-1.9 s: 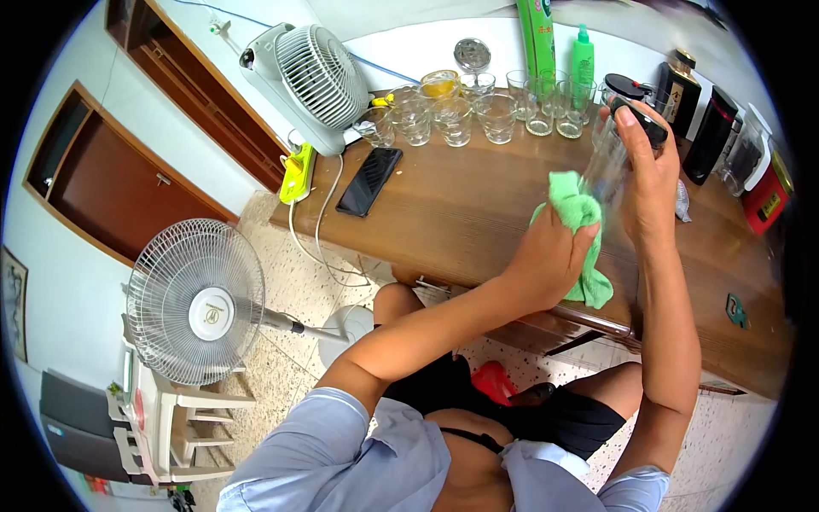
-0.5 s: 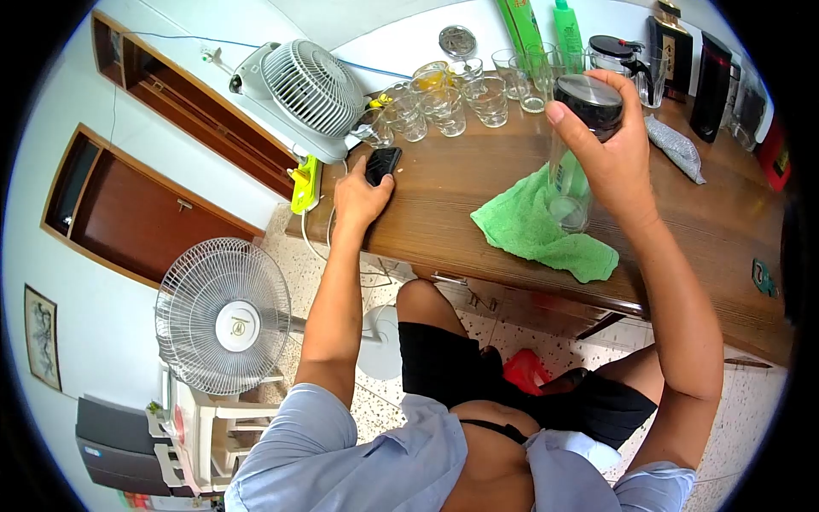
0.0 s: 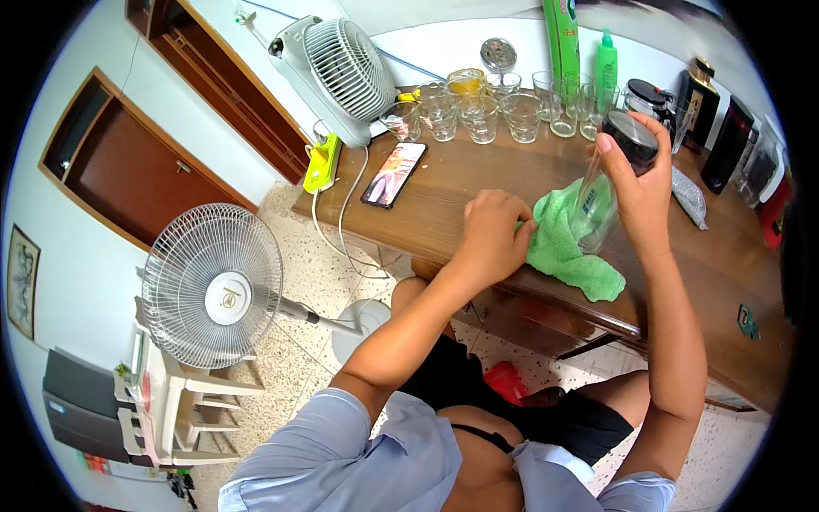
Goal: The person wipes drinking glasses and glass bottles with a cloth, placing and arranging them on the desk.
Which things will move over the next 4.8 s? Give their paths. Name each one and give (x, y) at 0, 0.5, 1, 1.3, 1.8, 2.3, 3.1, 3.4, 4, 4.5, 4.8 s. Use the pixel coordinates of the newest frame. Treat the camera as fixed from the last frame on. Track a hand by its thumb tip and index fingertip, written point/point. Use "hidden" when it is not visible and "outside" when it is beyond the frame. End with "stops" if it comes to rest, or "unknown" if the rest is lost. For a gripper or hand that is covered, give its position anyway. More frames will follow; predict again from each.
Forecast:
clear glass bottle with black lid: (607, 179) (591, 171) (553, 357) (555, 393) (540, 406) (598, 413) (573, 418) (587, 405) (516, 355) (553, 126) (541, 118)
green cloth: (569, 246) (558, 239) (515, 387) (515, 429) (529, 396) (544, 422) (525, 421) (522, 416) (541, 443) (596, 211) (562, 111)
left hand: (532, 226)/(525, 212) (577, 241)/(570, 208) (535, 379)/(565, 352) (529, 396)/(549, 402) (537, 354)/(565, 365) (526, 421)/(547, 402) (551, 405)/(568, 391) (528, 424)/(554, 400) (470, 386)/(538, 284) (512, 44)/(544, 50) (515, 41)/(541, 46)
right hand: (598, 139)/(624, 118) (576, 137)/(611, 117) (559, 347)/(610, 268) (600, 383)/(603, 307) (519, 402)/(559, 380) (600, 392)/(643, 370) (562, 406)/(605, 378) (580, 389)/(628, 362) (486, 357)/(539, 275) (538, 188)/(560, 116) (541, 167)/(571, 141)

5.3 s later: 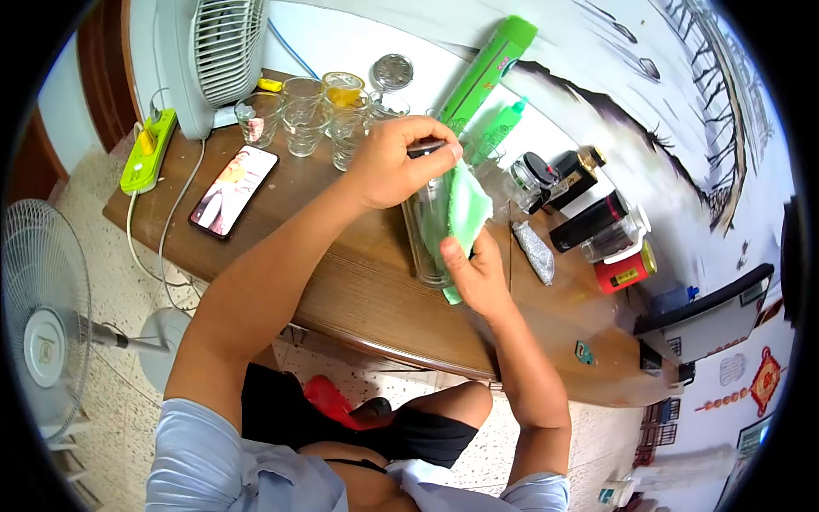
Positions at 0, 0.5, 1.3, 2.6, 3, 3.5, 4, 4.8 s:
clear glass bottle with black lid: (429, 215) (426, 204) (438, 199) (475, 231) (428, 197) (477, 231) (441, 212) (461, 217)
green cloth: (463, 218) (440, 228) (445, 251) (463, 250) (438, 246) (465, 252) (430, 233) (453, 233)
left hand: (453, 153)/(449, 151) (452, 149)/(436, 155) (436, 145)/(442, 150) (494, 212)/(507, 194) (432, 126)/(444, 127) (479, 233)/(492, 204) (446, 160)/(461, 137) (479, 183)/(474, 162)
right hand: (437, 237)/(442, 213) (424, 266)/(451, 204) (442, 248)/(477, 204) (436, 255)/(498, 176) (426, 263)/(444, 201) (453, 261)/(487, 181) (409, 265)/(454, 203) (434, 255)/(494, 192)

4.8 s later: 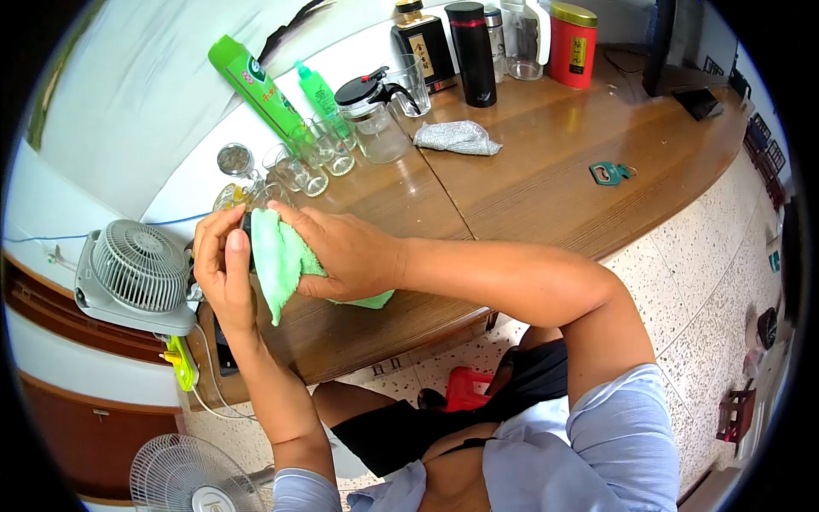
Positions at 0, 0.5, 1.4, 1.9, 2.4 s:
clear glass bottle with black lid: (271, 250) (275, 258) (277, 258) (270, 279) (273, 266)
green cloth: (287, 260) (300, 269) (302, 277) (293, 297) (295, 291)
left hand: (237, 232)/(241, 209) (215, 240)/(241, 220) (205, 220)/(230, 207) (236, 308)/(249, 252) (202, 240)/(229, 200)
right hand: (298, 284)/(279, 200) (305, 307)/(284, 224) (314, 308)/(296, 228) (257, 333)/(244, 195) (290, 316)/(282, 226)

